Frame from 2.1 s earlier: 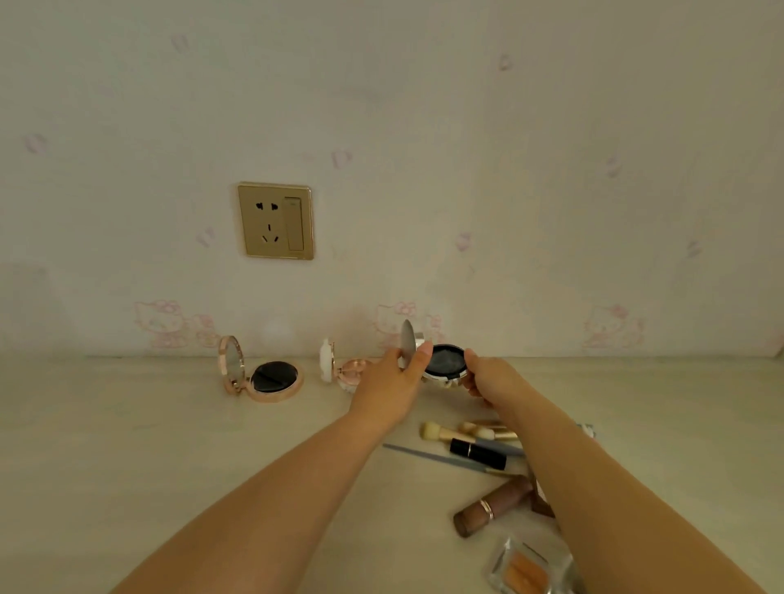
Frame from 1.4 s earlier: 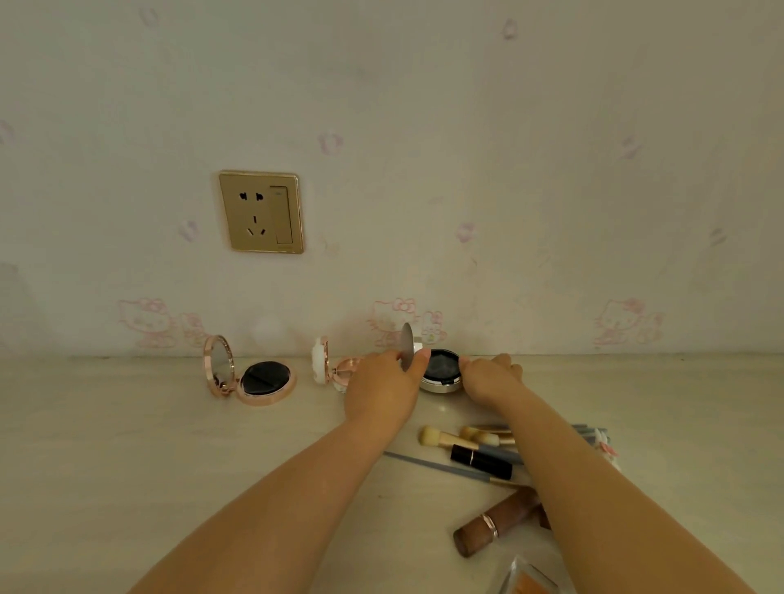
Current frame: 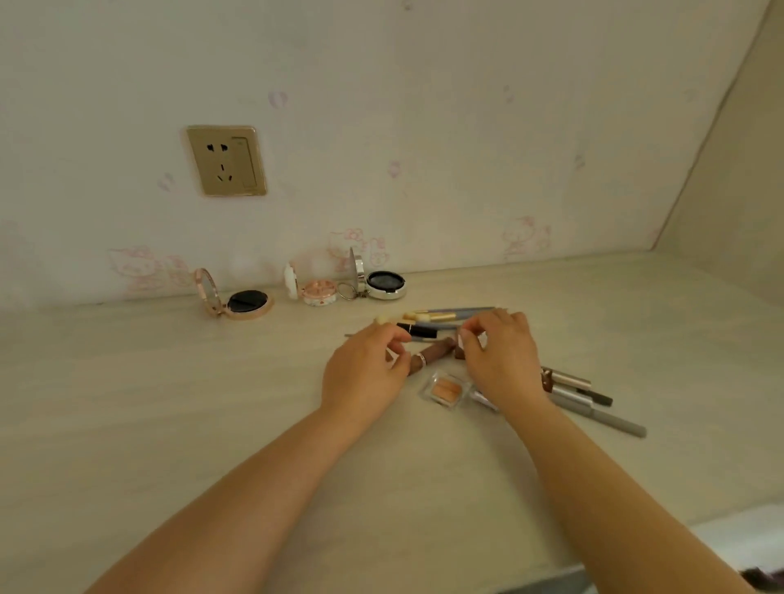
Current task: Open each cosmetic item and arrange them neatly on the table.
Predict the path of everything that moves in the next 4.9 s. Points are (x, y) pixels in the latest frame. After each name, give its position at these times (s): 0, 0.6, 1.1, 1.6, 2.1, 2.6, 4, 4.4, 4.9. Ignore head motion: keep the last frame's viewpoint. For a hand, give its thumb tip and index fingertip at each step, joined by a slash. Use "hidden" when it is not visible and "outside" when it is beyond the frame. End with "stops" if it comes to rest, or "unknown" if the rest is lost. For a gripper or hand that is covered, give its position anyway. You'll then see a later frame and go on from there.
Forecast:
brown lipstick: (416, 361) (416, 350) (312, 344) (324, 357) (325, 357) (321, 358) (425, 259) (419, 265) (419, 264)
brown lipstick cap: (439, 350) (436, 342) (336, 327) (345, 336) (346, 339) (345, 337) (448, 257) (440, 263) (437, 268)
left hand: (404, 347)/(408, 332) (417, 347)/(408, 343) (316, 341)/(316, 336) (325, 349)/(330, 360) (327, 351)/(329, 374) (329, 351)/(332, 372) (431, 262)/(421, 258) (426, 266)/(413, 264) (430, 271)/(414, 254)
right hand: (465, 322)/(463, 324) (461, 353)/(461, 352) (350, 314)/(336, 330) (333, 336)/(328, 353) (334, 340)/(330, 363) (337, 338)/(327, 358) (446, 255)/(449, 258) (435, 265)/(442, 267) (438, 276)/(446, 262)

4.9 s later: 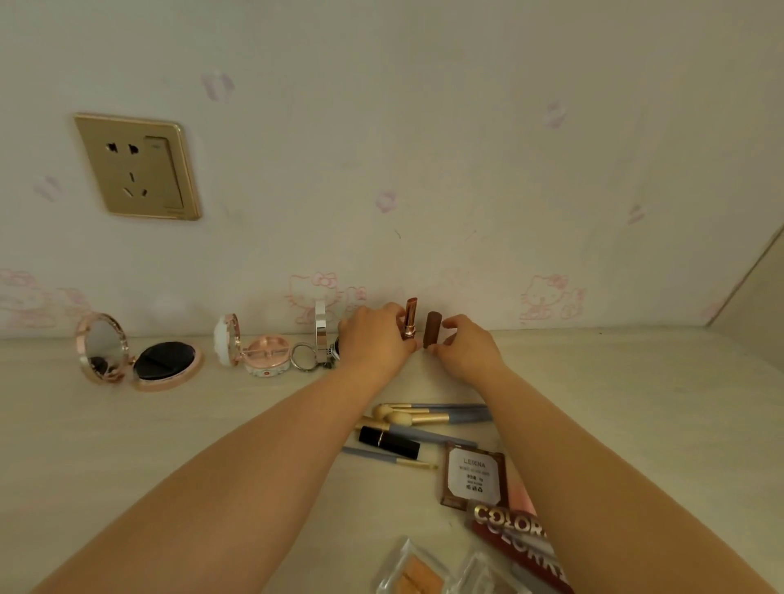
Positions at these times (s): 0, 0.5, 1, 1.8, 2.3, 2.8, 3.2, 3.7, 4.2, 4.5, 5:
black lipstick: (372, 436) (372, 436) (345, 437) (313, 465) (314, 465) (313, 445) (398, 353) (412, 341) (411, 341) (411, 342) (410, 352)
black lipstick cap: hidden (403, 438) (382, 434) (327, 458) (333, 456) (343, 414) (484, 303) (447, 336) (435, 344) (435, 347) (432, 351)
left hand: (421, 336)/(403, 308) (364, 405)/(374, 393) (363, 438)/(365, 410) (319, 461)/(319, 459) (326, 466)/(325, 470) (333, 443)/(357, 411) (410, 362)/(404, 344) (424, 349)/(415, 338) (421, 347)/(410, 335) (423, 352)/(400, 322) (495, 505)/(492, 474)
right hand: (431, 342)/(444, 321) (401, 409)/(401, 409) (365, 428)/(372, 414) (333, 446)/(306, 465) (339, 447)/(315, 447) (343, 412)/(332, 410) (481, 292)/(476, 297) (442, 335)/(449, 326) (430, 347)/(437, 338) (437, 345)/(452, 335) (545, 456)/(527, 450)

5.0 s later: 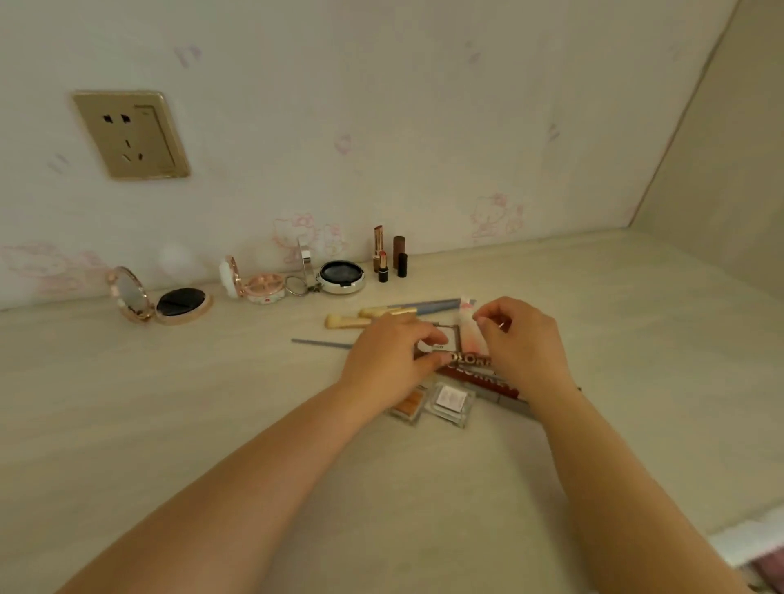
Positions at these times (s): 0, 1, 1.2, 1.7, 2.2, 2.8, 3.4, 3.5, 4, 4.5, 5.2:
brown Colorkey lip gloss with gold cap: (473, 359) (255, 353) (223, 376) (217, 387) (205, 396) (214, 395) (205, 398) (205, 397) (193, 392) (164, 346) (162, 335)
left hand: (452, 350)/(450, 334) (205, 357)/(213, 348) (174, 383)/(179, 379) (161, 380)/(167, 410) (174, 400)/(189, 386) (179, 397)/(188, 387) (183, 403)/(185, 389) (182, 403)/(184, 388) (164, 398)/(167, 381) (115, 355)/(127, 341) (116, 341)/(121, 331)
right hand: (485, 314)/(473, 314) (302, 320)/(304, 351) (275, 337)/(276, 369) (279, 345)/(275, 373) (259, 372)/(257, 388) (268, 378)/(266, 380) (257, 379)/(256, 393) (252, 389)/(258, 384) (256, 375)/(251, 377) (229, 331)/(227, 323) (238, 321)/(240, 312)

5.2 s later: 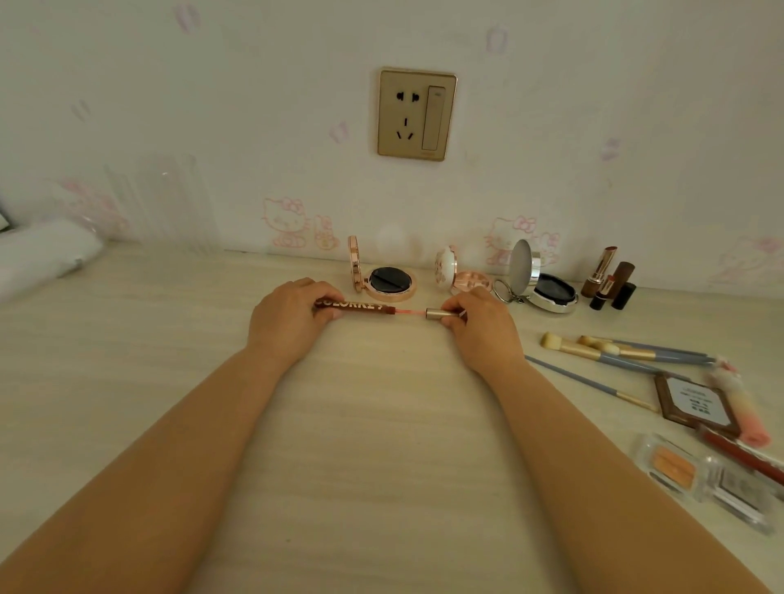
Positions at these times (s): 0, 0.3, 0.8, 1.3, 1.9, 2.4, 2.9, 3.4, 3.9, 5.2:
red Colorkey lip gloss with silver cap: (750, 459) (750, 459) (750, 459) (750, 459) (737, 458) (725, 456) (741, 452) (555, 359) (424, 371) (417, 387)
left hand: (340, 305)/(343, 296) (338, 306)/(342, 297) (340, 309)/(345, 300) (345, 298)/(333, 284) (683, 411)/(672, 401) (779, 449)/(773, 446) outside (559, 372)/(557, 357) (406, 378)/(397, 377) (402, 396)/(393, 384)
right hand: (445, 313)/(444, 304) (445, 312)/(442, 304) (440, 313)/(435, 304) (442, 312)/(449, 287) (738, 420)/(718, 418) outside outside (672, 369)/(658, 395) (473, 359)/(472, 380) (457, 387)/(453, 399)

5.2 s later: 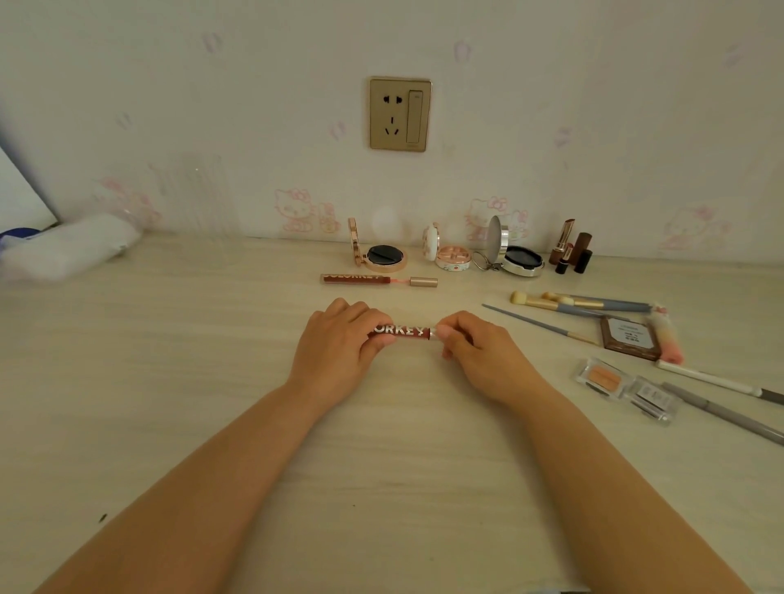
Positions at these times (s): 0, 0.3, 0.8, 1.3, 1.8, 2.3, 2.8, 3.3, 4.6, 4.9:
red Colorkey lip gloss with silver cap: (407, 331) (407, 332) (407, 332) (400, 317) (382, 287) (376, 289) (376, 291) (365, 294) stops
peach-pink lip gloss with bunny cap: hidden hidden hidden hidden hidden hidden hidden hidden (688, 323) (616, 297)
left hand: (393, 330)/(387, 327) (394, 330)/(388, 328) (393, 331)/(387, 329) (374, 315)/(374, 307) (357, 288)/(357, 279) (351, 286)/(352, 276) (349, 287)/(350, 277) (426, 291)/(422, 282) (679, 330)/(653, 308) (609, 307)/(598, 290)
right hand: (436, 324)/(433, 334) (435, 328)/(436, 331) (443, 327)/(439, 335) (442, 319)/(438, 313) (423, 288)/(424, 278) (422, 289)/(423, 278) (419, 287)/(421, 278) (475, 296)/(475, 294) (732, 360)/(714, 359) (687, 318)/(689, 299)

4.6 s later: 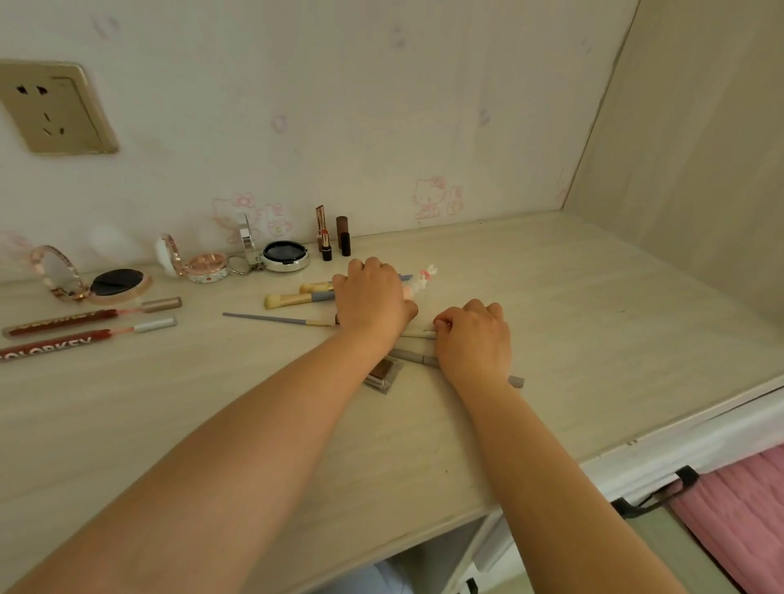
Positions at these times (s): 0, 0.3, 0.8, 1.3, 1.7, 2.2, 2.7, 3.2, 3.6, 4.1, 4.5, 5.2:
peach-pink lip gloss with bunny cap: (416, 285) (332, 279) (120, 361) (116, 371) (101, 370) (107, 374) (108, 374) (103, 372) (101, 373) (74, 349) (73, 355) (68, 357)
left hand: (407, 294)/(389, 278) (324, 291)/(315, 276) (105, 383)/(96, 359) (104, 379)/(111, 361) (81, 379)/(98, 363) (92, 383)/(101, 369) (91, 383)/(101, 368) (86, 382)/(97, 366) (80, 383)/(93, 365) (63, 359)/(60, 337) (58, 362)/(52, 343) (50, 362)/(51, 341)
right hand: (443, 311)/(440, 312) (385, 286)/(387, 268) (120, 364)/(137, 351) (130, 371)/(141, 354) (106, 373)/(121, 347) (121, 374)/(132, 359) (123, 367)/(134, 361) (109, 369)/(119, 354) (119, 363)/(122, 357) (100, 349)/(103, 327) (97, 351)/(108, 329) (94, 353)/(108, 331)

